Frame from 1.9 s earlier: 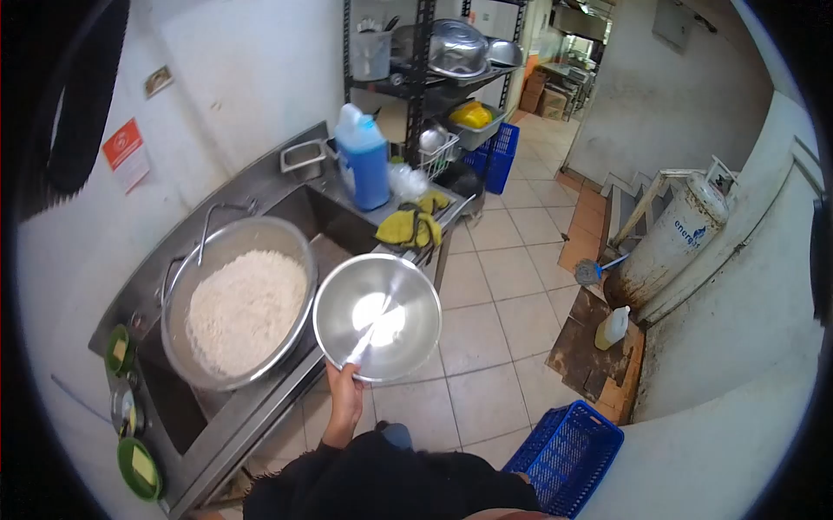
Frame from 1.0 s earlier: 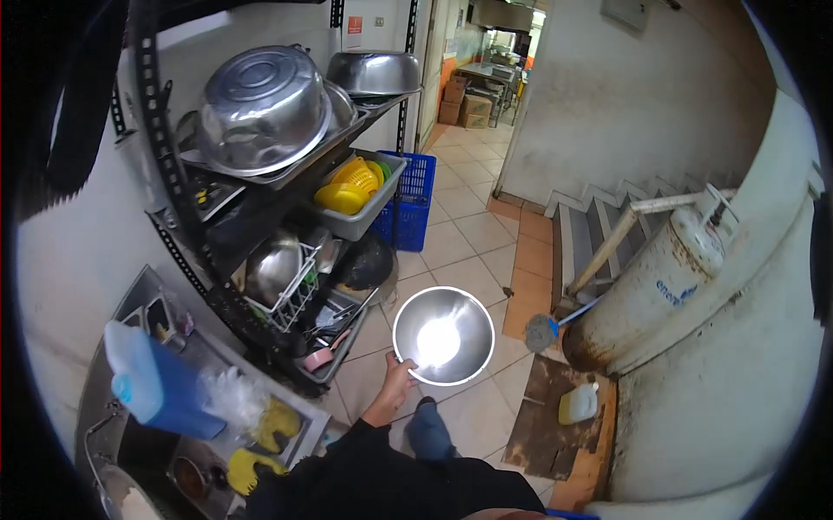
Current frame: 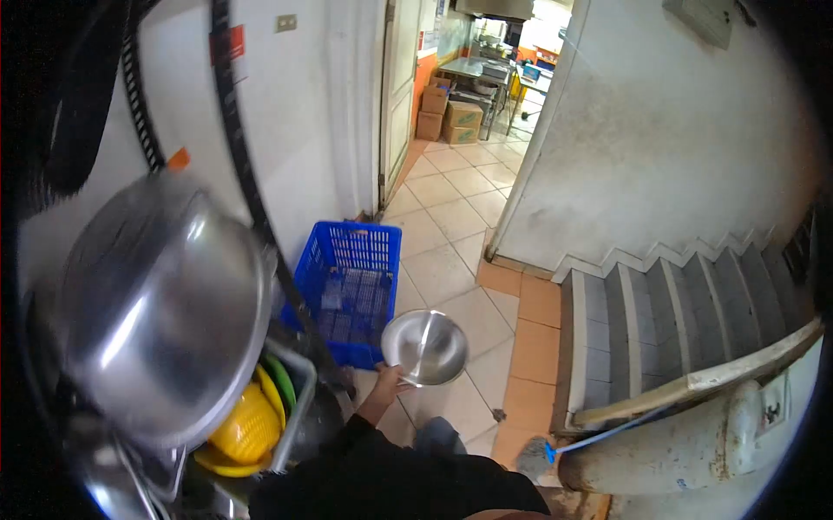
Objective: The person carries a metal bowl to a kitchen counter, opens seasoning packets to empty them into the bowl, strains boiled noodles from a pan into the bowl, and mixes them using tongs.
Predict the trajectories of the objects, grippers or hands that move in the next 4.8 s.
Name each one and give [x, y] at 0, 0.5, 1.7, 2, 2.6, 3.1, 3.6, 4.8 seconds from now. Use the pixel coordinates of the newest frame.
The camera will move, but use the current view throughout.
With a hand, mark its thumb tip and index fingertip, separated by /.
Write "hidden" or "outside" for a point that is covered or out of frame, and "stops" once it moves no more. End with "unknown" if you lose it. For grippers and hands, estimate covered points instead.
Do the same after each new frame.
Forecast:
stainless steel mixing bowl: [424, 347] [435, 217] [453, 121] [462, 117] [498, 113] [513, 122] [566, 124] [614, 138]
left hand: [403, 370]/[395, 361] [425, 236]/[425, 231] [451, 126]/[450, 129] [460, 119]/[460, 121] [497, 113]/[496, 116] [514, 122]/[512, 123] [564, 121]/[560, 123] [610, 135]/[607, 135]
right hand: [483, 447]/[482, 449] [511, 325]/[513, 331] [497, 149]/[498, 152] [505, 143]/[506, 147] [529, 149]/[529, 153] [558, 130]/[558, 132] [575, 162]/[575, 165] [627, 159]/[627, 161]

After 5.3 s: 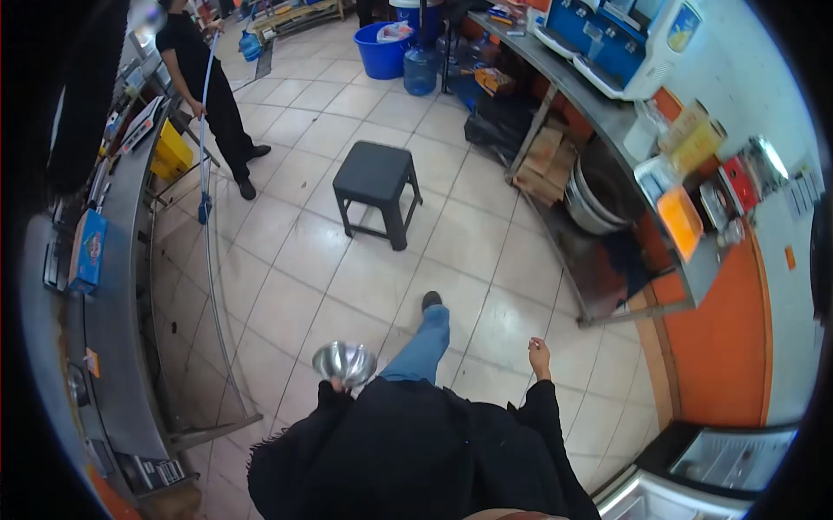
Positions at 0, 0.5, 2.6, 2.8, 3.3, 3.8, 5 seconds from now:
stainless steel mixing bowl: [345, 363] [427, 180] [283, 50] [262, 49] [247, 64] [199, 73] [127, 106]
left hand: [351, 385]/[343, 383] [414, 193]/[406, 190] [290, 49]/[289, 52] [274, 46]/[273, 49] [253, 61]/[254, 64] [202, 72]/[203, 75] [129, 103]/[128, 108]
right hand: [530, 342]/[530, 341] [553, 261]/[552, 265] [331, 26]/[334, 28] [307, 30]/[310, 31] [248, 38]/[249, 40] [231, 49]/[233, 51] [174, 88]/[176, 88]

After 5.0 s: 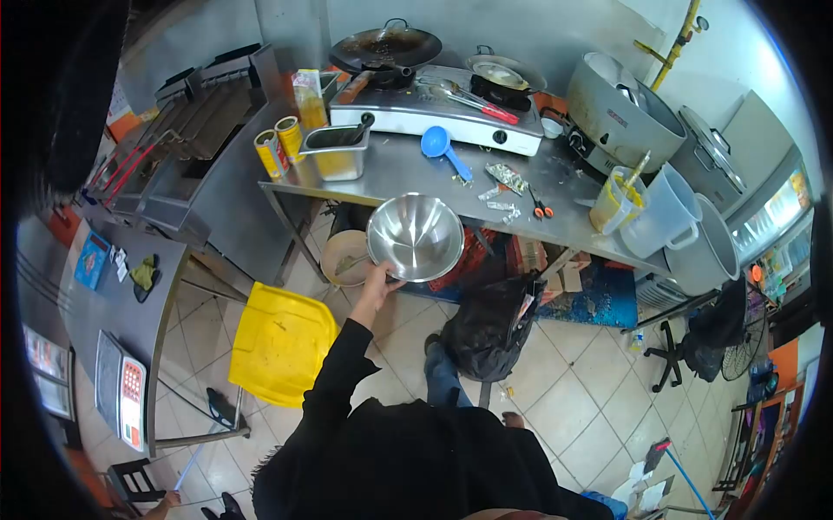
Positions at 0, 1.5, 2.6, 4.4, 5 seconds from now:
stainless steel mixing bowl: [415, 237] [422, 161] stops
orange-handled scissors: [539, 205] [548, 198] [559, 254] hidden [557, 219]
foil seasoning packet: [502, 174] [502, 174] [502, 174] [464, 243] [472, 225]
foil seasoning packet: [514, 182] [514, 182] [514, 182] [532, 184] [552, 224]
left hand: [392, 265]/[383, 256] [456, 206]/[456, 201] [508, 165]/[505, 163] [468, 209]/[469, 212] [484, 199]/[482, 200]
right hand: [500, 414]/[500, 415] [545, 215]/[547, 216] [549, 261]/[552, 260] [546, 182]/[543, 183] [555, 222]/[560, 230]

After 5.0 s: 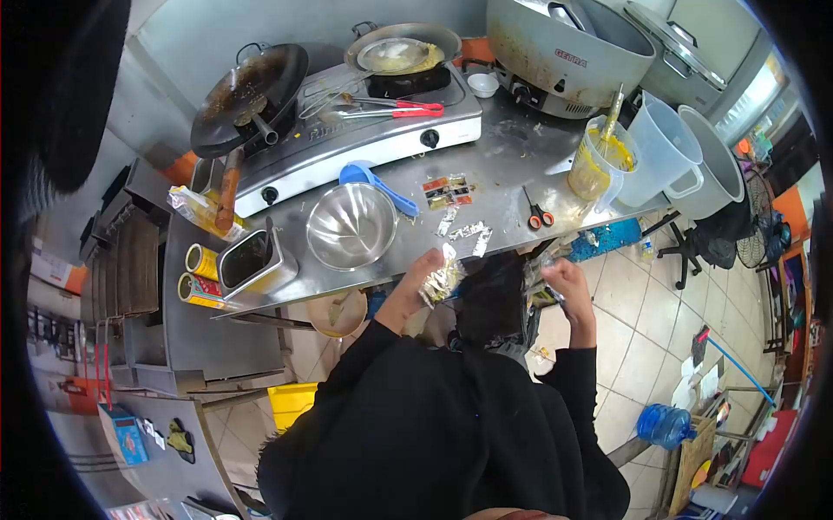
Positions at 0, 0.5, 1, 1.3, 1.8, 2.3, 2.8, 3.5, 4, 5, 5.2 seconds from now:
orange-handled scissors: [536, 212] [536, 212] [536, 212] [536, 212] [536, 212] [536, 212] [536, 212] [536, 212] [536, 212] [543, 221] [568, 275]
foil seasoning packet: [442, 278] [460, 290] [480, 332] [458, 324] [524, 391] [531, 402] [510, 353] [513, 326] [511, 309] [506, 279] [519, 285]
foil seasoning packet: [541, 274] [523, 306] [474, 324] [467, 345] [544, 435] [539, 424] [511, 379] [499, 326] [502, 305] [505, 269] [525, 278]
left hand: [446, 266]/[443, 267] [454, 277]/[451, 276] [454, 311]/[457, 309] [422, 316]/[430, 316] [526, 408]/[543, 415] [532, 425]/[548, 423] [504, 382]/[496, 366] [475, 303]/[476, 302] [455, 266]/[465, 265] [500, 270]/[501, 253] [523, 279]/[523, 264]
right hand: [544, 268]/[552, 276] [537, 294]/[534, 295] [462, 330]/[466, 313] [474, 353]/[469, 347] [555, 443]/[556, 439] [557, 439]/[559, 432] [514, 395]/[514, 393] [495, 314]/[501, 304] [536, 260]/[540, 268] [545, 230]/[549, 221] [568, 281]/[561, 271]

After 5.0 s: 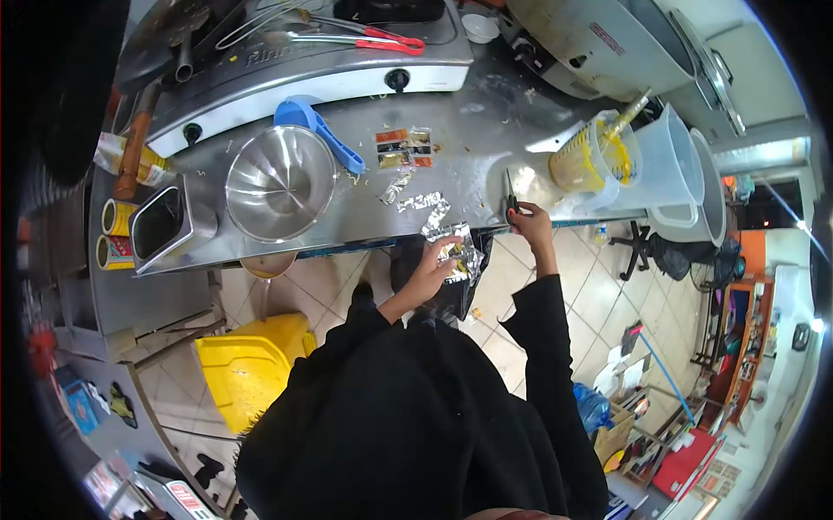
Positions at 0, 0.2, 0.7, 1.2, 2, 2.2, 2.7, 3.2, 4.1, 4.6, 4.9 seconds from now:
orange-handled scissors: [512, 203] [528, 278] [522, 335] [519, 330] [515, 321] [516, 316] [514, 311] [506, 292] [493, 272] stops
foil seasoning packet: [453, 251] [479, 266] [505, 293] [501, 297] [505, 295] [501, 291] [498, 289] [487, 279] [482, 261] [477, 264] [471, 265]
foil seasoning packet: [457, 253] [482, 269] [507, 296] [503, 299] [507, 297] [502, 293] [500, 292] [488, 282] [482, 263] [477, 265] [472, 268]
left hand: [453, 263]/[458, 243] [477, 276]/[480, 257] [504, 302]/[503, 290] [503, 306]/[501, 293] [510, 308]/[505, 289] [506, 303]/[501, 284] [506, 303]/[499, 281] [494, 290]/[491, 273] [489, 271]/[487, 255] [485, 272]/[483, 256] [479, 275]/[474, 257]
right hand: [512, 215]/[518, 204] [527, 285]/[520, 271] [519, 344]/[514, 332] [519, 338]/[513, 337] [514, 319]/[504, 325] [515, 313]/[504, 320] [513, 301]/[505, 312] [502, 286]/[498, 296] [493, 259]/[489, 268] [492, 259]/[490, 271] [492, 271]/[484, 278]

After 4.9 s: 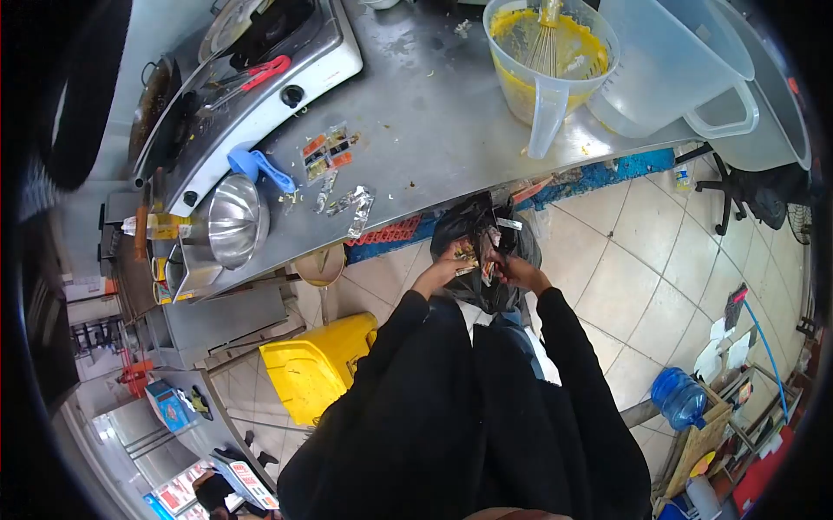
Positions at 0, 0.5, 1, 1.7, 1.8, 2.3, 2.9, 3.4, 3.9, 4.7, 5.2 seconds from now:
orange-handled scissors: [492, 257] [502, 232] [423, 166] [389, 182] stops
foil seasoning packet: [463, 252] [408, 296] [302, 317] [198, 252] [199, 252] [229, 236] [231, 223] [226, 224] [226, 230] [223, 227] [230, 225]
foil seasoning packet: [465, 255] [410, 299] [305, 319] [200, 253] [201, 253] [231, 235] [233, 223] [227, 223] [227, 229] [224, 227] [231, 225]
left hand: [473, 263]/[469, 241] [404, 301]/[399, 270] [297, 324]/[287, 299] [204, 255]/[174, 242] [206, 254]/[178, 237] [219, 247]/[201, 225] [221, 236]/[217, 222] [213, 234]/[215, 229] [218, 240]/[214, 232] [216, 233]/[214, 225] [224, 237]/[225, 232]
right hand: [492, 255]/[488, 264] [508, 261]/[523, 235] [438, 179]/[442, 164] [287, 227]/[276, 196] [250, 239]/[237, 217] [236, 219]/[234, 214] [235, 209]/[232, 203] [233, 218]/[229, 209] [233, 219]/[232, 214] stops

